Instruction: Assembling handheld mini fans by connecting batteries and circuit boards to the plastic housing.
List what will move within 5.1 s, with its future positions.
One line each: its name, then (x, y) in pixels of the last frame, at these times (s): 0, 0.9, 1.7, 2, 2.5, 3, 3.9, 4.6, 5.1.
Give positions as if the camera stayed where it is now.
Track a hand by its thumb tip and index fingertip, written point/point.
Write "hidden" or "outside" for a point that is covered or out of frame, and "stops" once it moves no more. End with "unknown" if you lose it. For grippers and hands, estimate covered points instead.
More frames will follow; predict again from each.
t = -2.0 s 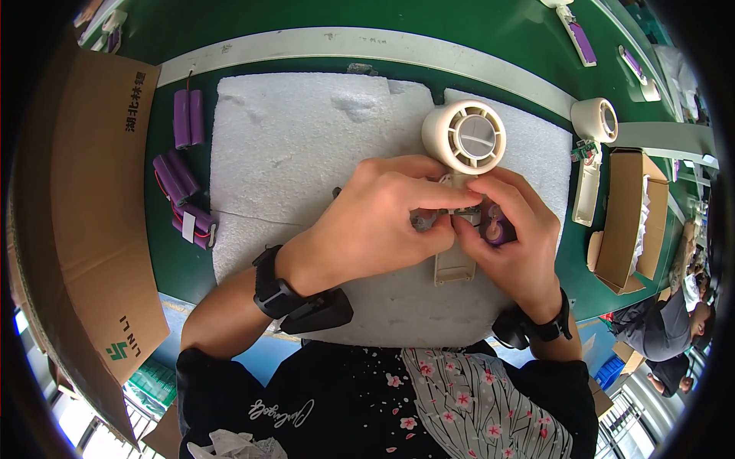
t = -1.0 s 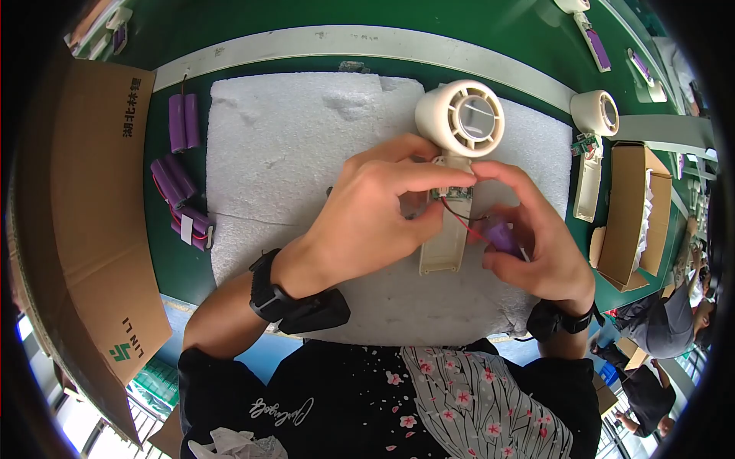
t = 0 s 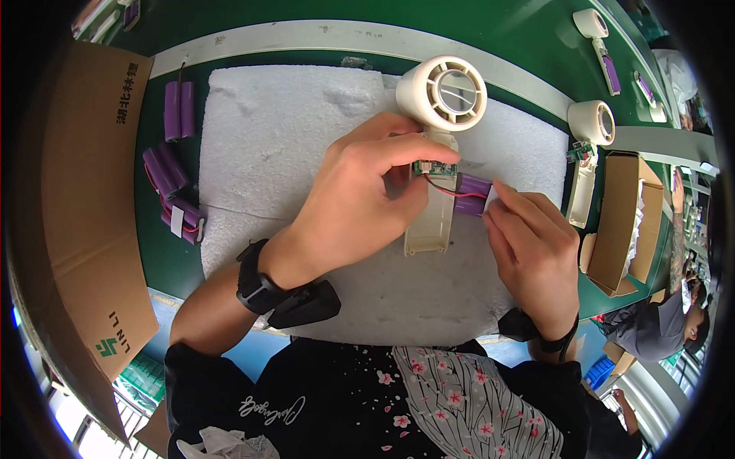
cream mini fan housing: (438, 138) (457, 126) (461, 128) (442, 130) (441, 140) (443, 148) (446, 156) (453, 155) (442, 160)
purple battery pack: (475, 196) (476, 198) (483, 197) (477, 195) (480, 254) (494, 257) (446, 239) (446, 228) (435, 229)
small green circuit board: (435, 168) (441, 161) (441, 163) (430, 164) (438, 173) (452, 179) (455, 189) hidden hidden
left hand: (408, 181)/(451, 159) (424, 174)/(455, 157) (425, 177)/(455, 159) (414, 179)/(451, 156) (414, 184)/(456, 159) (428, 196)/(458, 166) (424, 202)/(459, 175) (432, 216)/(465, 171) (426, 227)/(461, 173)
right hand: (493, 219)/(497, 208) (498, 216)/(505, 210) (637, 213)/(639, 205) (492, 213)/(494, 166) (488, 277)/(465, 193) (500, 310)/(478, 193) (451, 277)/(451, 223) (453, 266)/(458, 233) (437, 254)/(445, 203)

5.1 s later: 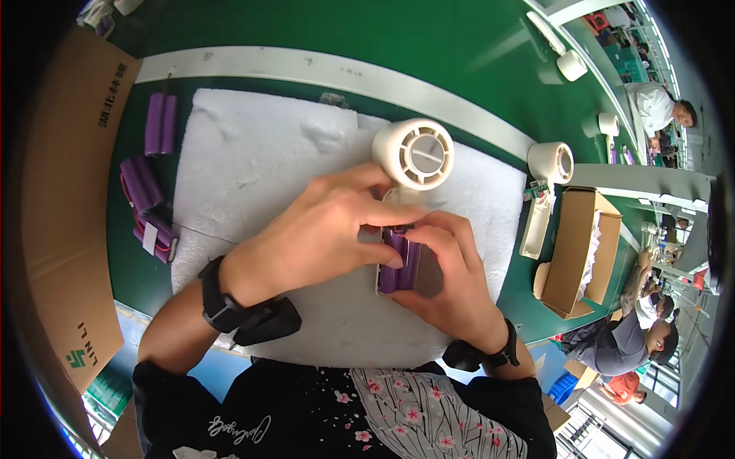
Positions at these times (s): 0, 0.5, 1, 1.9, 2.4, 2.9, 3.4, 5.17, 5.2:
cream mini fan housing: (407, 193) (421, 182) (598, 132) stops
purple battery pack: (397, 260) (407, 248) (491, 75) stops
cream mini fan housing: (546, 189) (546, 189) (546, 189) (437, 190) (436, 198) (434, 204) stops
purple battery pack: (161, 124) (161, 124) (161, 124) (166, 109) (527, 214) (456, 260) (461, 257) (440, 273) (440, 274)
small green circuit board: (536, 190) (536, 190) (496, 190) (410, 193) (404, 211) (408, 235) (414, 226) (410, 248) (411, 246)
left hand: (390, 259)/(426, 210) (396, 252)/(431, 204) (383, 164)/(400, 130) (176, 104)/(175, 71) (395, 237)/(424, 192) (401, 259)/(418, 221) (408, 251)/(416, 217) (408, 258)/(428, 249) (409, 258)/(429, 247)
right hand: (399, 283)/(409, 237) (408, 282)/(410, 231) (485, 161)/(525, 114) (430, 228)/(466, 159) (501, 217)/(497, 210) (417, 247)/(440, 243) (417, 251)/(438, 243) (416, 260)/(422, 251) (416, 262)/(422, 253)

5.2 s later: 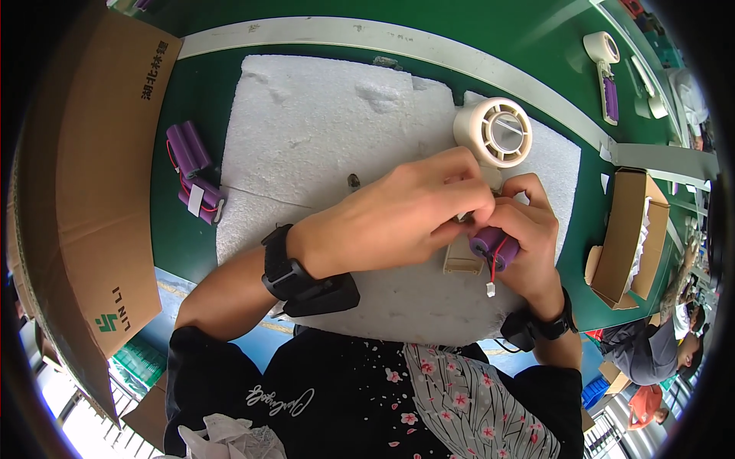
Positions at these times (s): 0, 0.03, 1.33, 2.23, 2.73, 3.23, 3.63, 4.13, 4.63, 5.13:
purple battery pack: (494, 246) (494, 246) (525, 225) (522, 221) (524, 211) (541, 217) (530, 239) (524, 242) hidden hidden
small green circuit board: (465, 217) (467, 215) (477, 196) (475, 194) (478, 199) (480, 204) (481, 196) (488, 193) (489, 200) (488, 201)
left hand: (463, 226)/(485, 215) (464, 226)/(486, 213) (459, 215)/(478, 181) (463, 209)/(471, 178) (467, 204)/(492, 193) (460, 211)/(486, 197) (465, 207)/(488, 187) (473, 209)/(486, 188) (468, 212)/(491, 193) (464, 215)/(491, 191)
right hand: (470, 232)/(478, 220) (470, 233)/(478, 222) (486, 210)/(498, 189) (488, 204)/(498, 183) (492, 197)/(508, 177) (530, 188)/(526, 187) (492, 220)/(514, 240) (494, 217)/(495, 210) (482, 221)/(484, 211) (493, 225)/(493, 219)

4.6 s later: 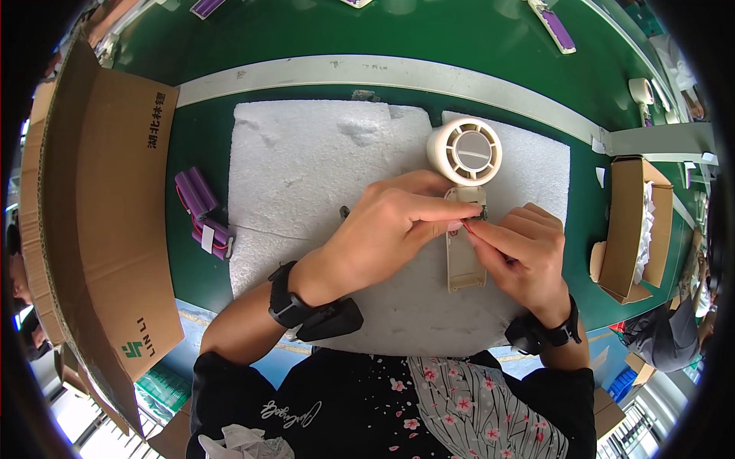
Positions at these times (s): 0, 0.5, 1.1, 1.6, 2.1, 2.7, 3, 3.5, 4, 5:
purple battery pack: hidden hidden hidden hidden hidden hidden hidden (514, 243) (507, 241) (500, 236)
right hand: (473, 234)/(472, 226) (485, 237)/(482, 232) (471, 244)/(475, 243) (469, 245)/(474, 245) (466, 246)/(470, 243) (463, 246)/(466, 243) (470, 243)/(475, 240) (475, 235)/(485, 209) (467, 234)/(475, 193) (465, 232)/(468, 194)

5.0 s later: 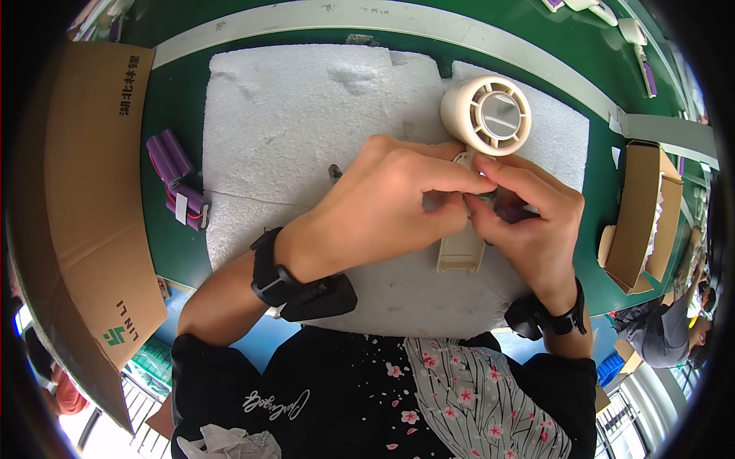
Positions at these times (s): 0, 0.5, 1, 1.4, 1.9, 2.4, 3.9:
cream mini fan housing: (477, 163) (472, 152) (474, 143) (456, 124) (455, 130) (457, 131) (449, 133)
purple battery pack: (512, 208) (508, 193) (514, 215) (509, 207) (504, 179) (499, 177) (487, 178)
small green circuit board: (482, 195) (479, 180) (469, 167) (451, 152) (452, 158) (453, 161) (447, 159)
left hand: (449, 197)/(483, 182) (439, 181)/(481, 167) (446, 187)/(483, 161) (429, 168)/(466, 141) (418, 174)/(460, 149) (426, 175)/(465, 154) (425, 175)/(459, 149)
right hand: (473, 200)/(479, 157) (467, 183)/(473, 146) (477, 233)/(491, 148) (502, 228)/(505, 159) (520, 190)/(526, 165) (517, 201)/(523, 186) (510, 204)/(519, 204)

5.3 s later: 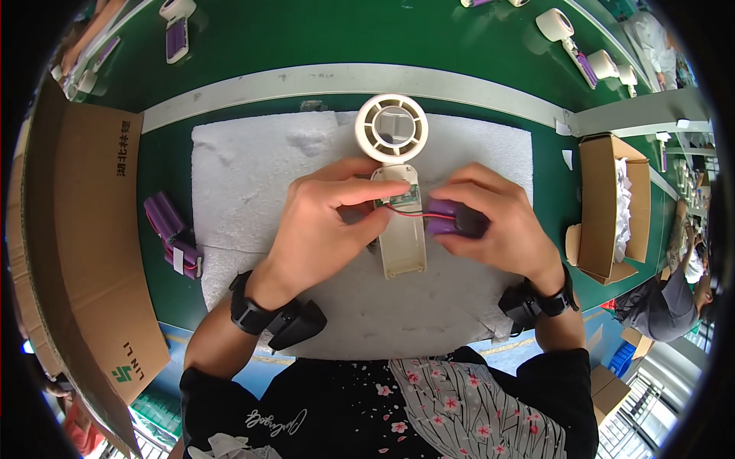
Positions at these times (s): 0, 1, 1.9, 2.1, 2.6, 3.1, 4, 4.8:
cream mini fan housing: (394, 172) (400, 172) (402, 171) (403, 170) (403, 173) (407, 166) stops
purple battery pack: (452, 219) (462, 247) (415, 246) (416, 245) (415, 244) (407, 236) stops
small green circuit board: (399, 195) (415, 196) hidden hidden hidden hidden (406, 196) (407, 187)
left hand: (381, 209)/(403, 181) (394, 217)/(410, 189) (387, 215)/(415, 187) (382, 215)/(416, 186) (388, 218)/(420, 186) (397, 236)/(422, 182) (400, 235)/(417, 182) (403, 226)/(419, 171)
right hand: (444, 236)/(437, 194) (481, 308)/(439, 199) (429, 282)/(416, 229) (433, 279)/(419, 235) (424, 272)/(421, 239) (415, 268)/(420, 228) (427, 273)/(413, 215) (425, 258)/(413, 198)

